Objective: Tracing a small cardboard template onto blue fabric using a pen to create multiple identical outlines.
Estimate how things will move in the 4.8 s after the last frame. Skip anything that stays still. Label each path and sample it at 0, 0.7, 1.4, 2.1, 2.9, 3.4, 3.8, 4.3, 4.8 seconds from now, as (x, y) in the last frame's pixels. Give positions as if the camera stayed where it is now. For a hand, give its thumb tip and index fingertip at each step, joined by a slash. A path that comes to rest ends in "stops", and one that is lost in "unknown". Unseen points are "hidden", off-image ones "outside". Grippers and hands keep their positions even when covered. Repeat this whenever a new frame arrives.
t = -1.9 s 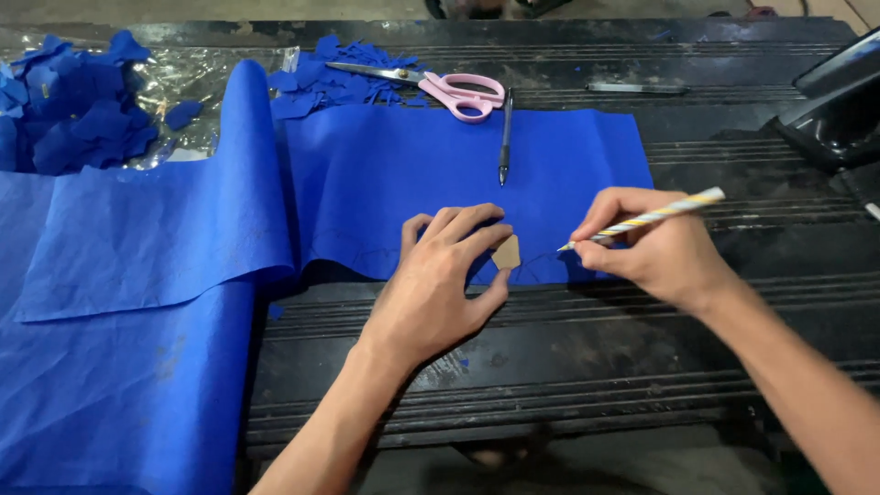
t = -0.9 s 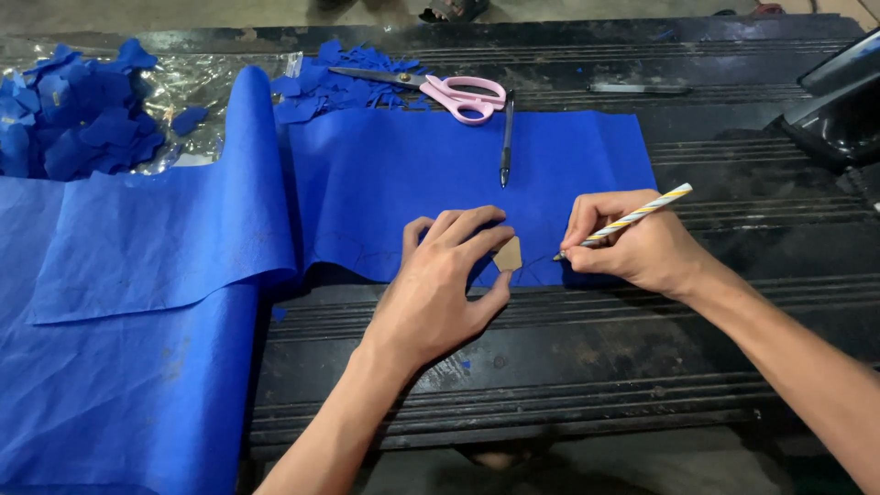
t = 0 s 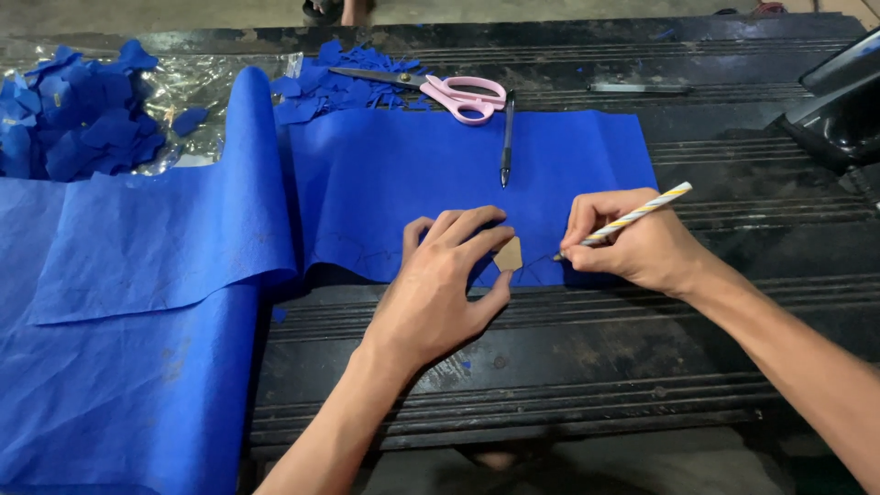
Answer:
yellow and white striped pen: (624, 220) (637, 236) (637, 240) (634, 239) (636, 242) (700, 214) (672, 268) (666, 273) (666, 276)
right hand: (559, 255)/(582, 251) (569, 257)/(586, 257) (570, 260)/(587, 263) (568, 260)/(587, 262) (567, 253)/(592, 259) (619, 214)/(630, 218) (598, 281)/(614, 283) (591, 281)/(606, 284) (587, 280)/(611, 287)

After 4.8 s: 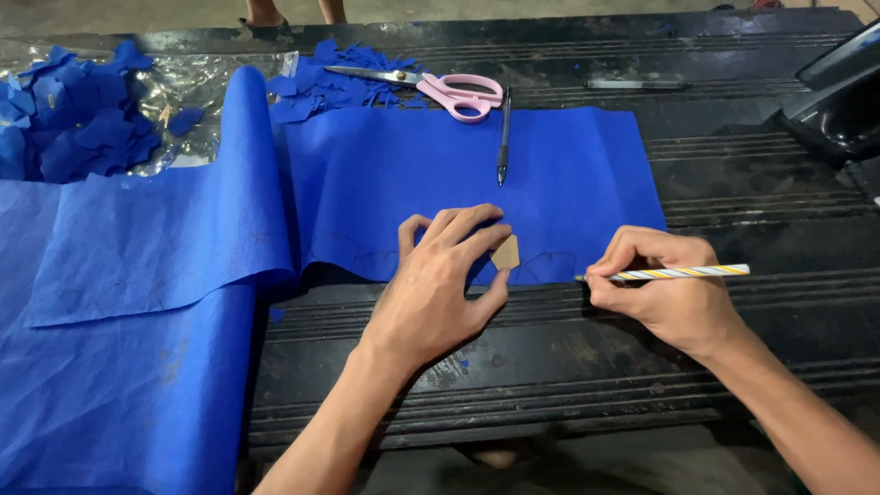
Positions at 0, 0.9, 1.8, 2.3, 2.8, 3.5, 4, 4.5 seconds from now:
yellow and white striped pen: (663, 274) (670, 270) (663, 270) (676, 242) (662, 254) stops
right hand: (585, 278)/(608, 286) (592, 273)/(614, 283) (587, 273)/(604, 279) (597, 249)/(610, 249) (589, 258)/(603, 262) (586, 257)/(604, 263) (588, 257)/(602, 263) (590, 267)/(610, 270)

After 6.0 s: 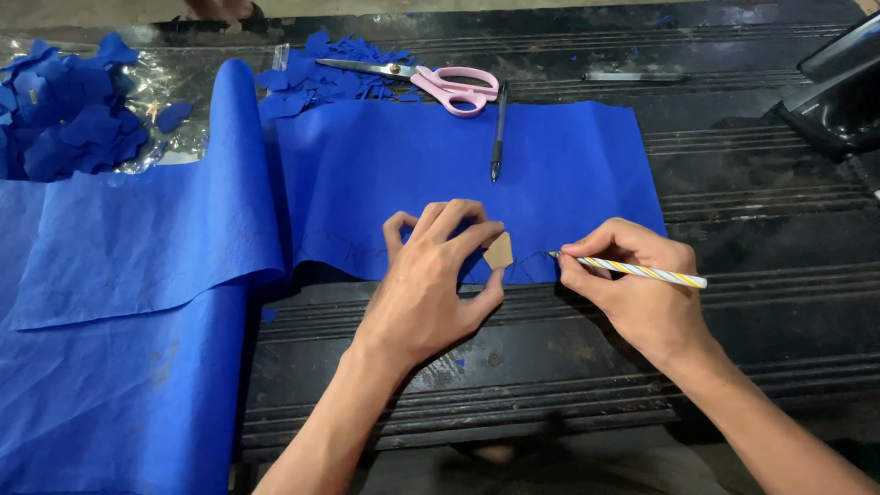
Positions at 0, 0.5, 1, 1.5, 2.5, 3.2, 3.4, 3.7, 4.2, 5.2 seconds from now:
yellow and white striped pen: (628, 268) (641, 273) (653, 273) (723, 251) (659, 267) (668, 277) (669, 278) (671, 274) (674, 273) (635, 280)
small cardboard template: (499, 252) (499, 252) (499, 251) (499, 252) (449, 257) (440, 259) (440, 260) (444, 265) (558, 271) (548, 275)
long blue fabric sheet: (392, 183) (392, 183) (392, 183) (392, 183) (362, 189) (351, 191) stops
left hand: (497, 272)/(505, 238) (497, 272)/(505, 238) (499, 271)/(504, 238) (498, 272)/(503, 240) (450, 280)/(454, 245) (442, 281)/(444, 241) (442, 284)/(443, 241) (447, 287)/(445, 232) (546, 294)/(580, 231) (524, 297)/(522, 264)
right hand: (562, 256)/(571, 260) (574, 254)/(585, 267) (585, 254)/(596, 267) (659, 209)/(669, 221) (587, 267)/(592, 236) (588, 282)/(597, 251) (588, 283)/(598, 250) (589, 280)/(597, 250) (592, 280)/(601, 246) (567, 287)/(559, 267)

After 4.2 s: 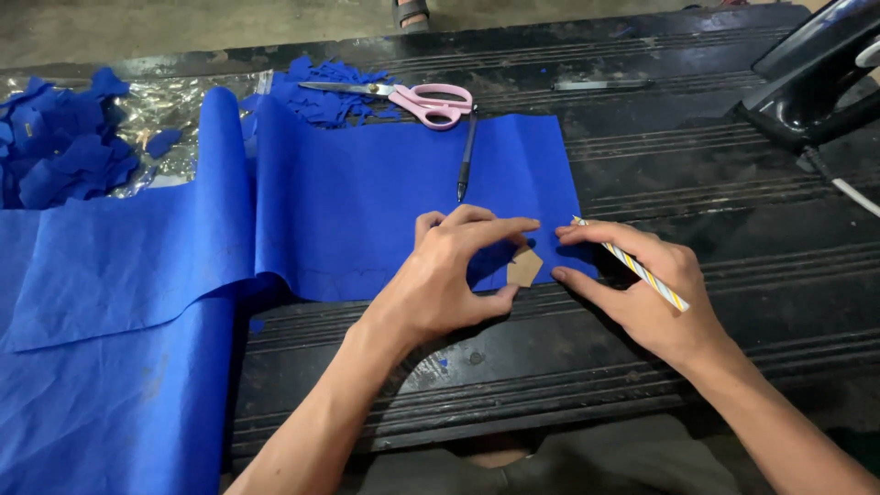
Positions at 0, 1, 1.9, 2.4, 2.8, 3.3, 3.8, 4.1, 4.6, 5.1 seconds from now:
yellow and white striped pen: (631, 263) (593, 270) (603, 273) (607, 270) stops
left hand: (514, 290)/(541, 228) (493, 293)/(490, 263) (491, 290)/(498, 256) (492, 290)/(502, 268) (491, 290)/(497, 250) (492, 288)/(504, 269) (489, 288)/(500, 260) (490, 289)/(499, 265) stops
right hand: (558, 275)/(563, 242) (532, 281)/(523, 262) (530, 285)/(533, 264) (534, 286)/(535, 257) stops

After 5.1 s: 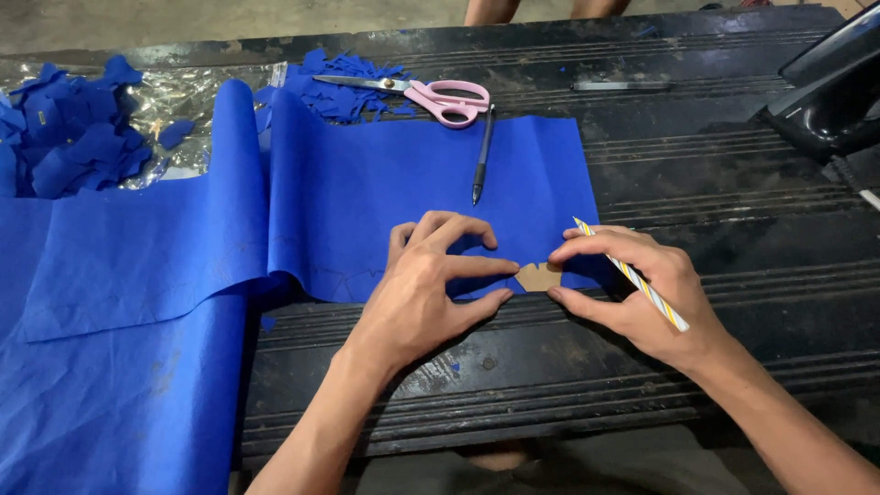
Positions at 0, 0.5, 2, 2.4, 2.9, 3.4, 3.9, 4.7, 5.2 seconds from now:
yellow and white striped pen: (631, 274) (631, 273) (661, 246) (655, 255) (653, 259) (649, 258) (648, 260) (658, 269) (649, 271)
left hand: (509, 294)/(519, 275) (509, 294)/(519, 265) (564, 285)/(538, 287) (564, 280)/(541, 284) (558, 273)/(534, 286) stops
right hand: (555, 293)/(555, 260) (556, 293)/(556, 258) (597, 263)/(596, 252) (590, 274)/(593, 269) (595, 267)/(595, 269) (588, 267)/(586, 267) stops

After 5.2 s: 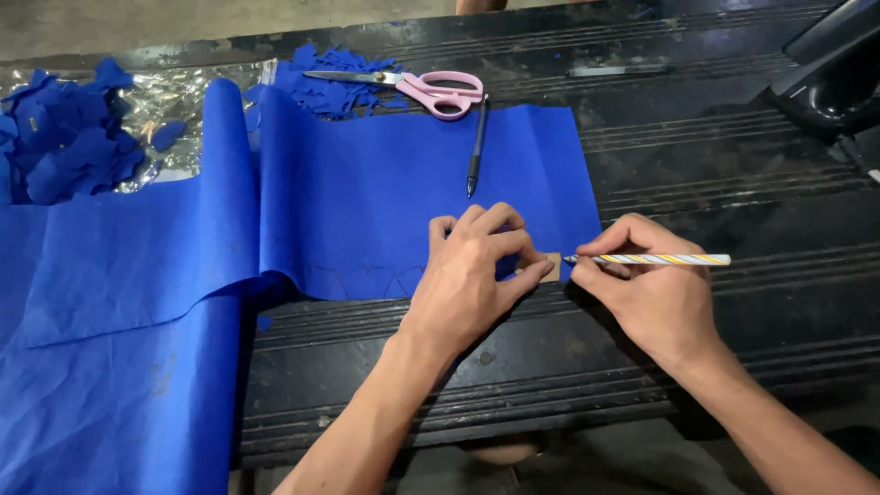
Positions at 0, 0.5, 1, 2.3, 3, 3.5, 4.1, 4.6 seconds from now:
yellow and white striped pen: (646, 258) (646, 263) (645, 268) (644, 266) (647, 267) (649, 280) (645, 267) (643, 277)
right hand: (578, 258)/(586, 261) (576, 264)/(590, 271) (577, 262)/(590, 273) (572, 260)/(589, 259) (574, 258)/(594, 261) (566, 276)/(591, 282) (571, 254)/(590, 254) (569, 266)/(590, 269)

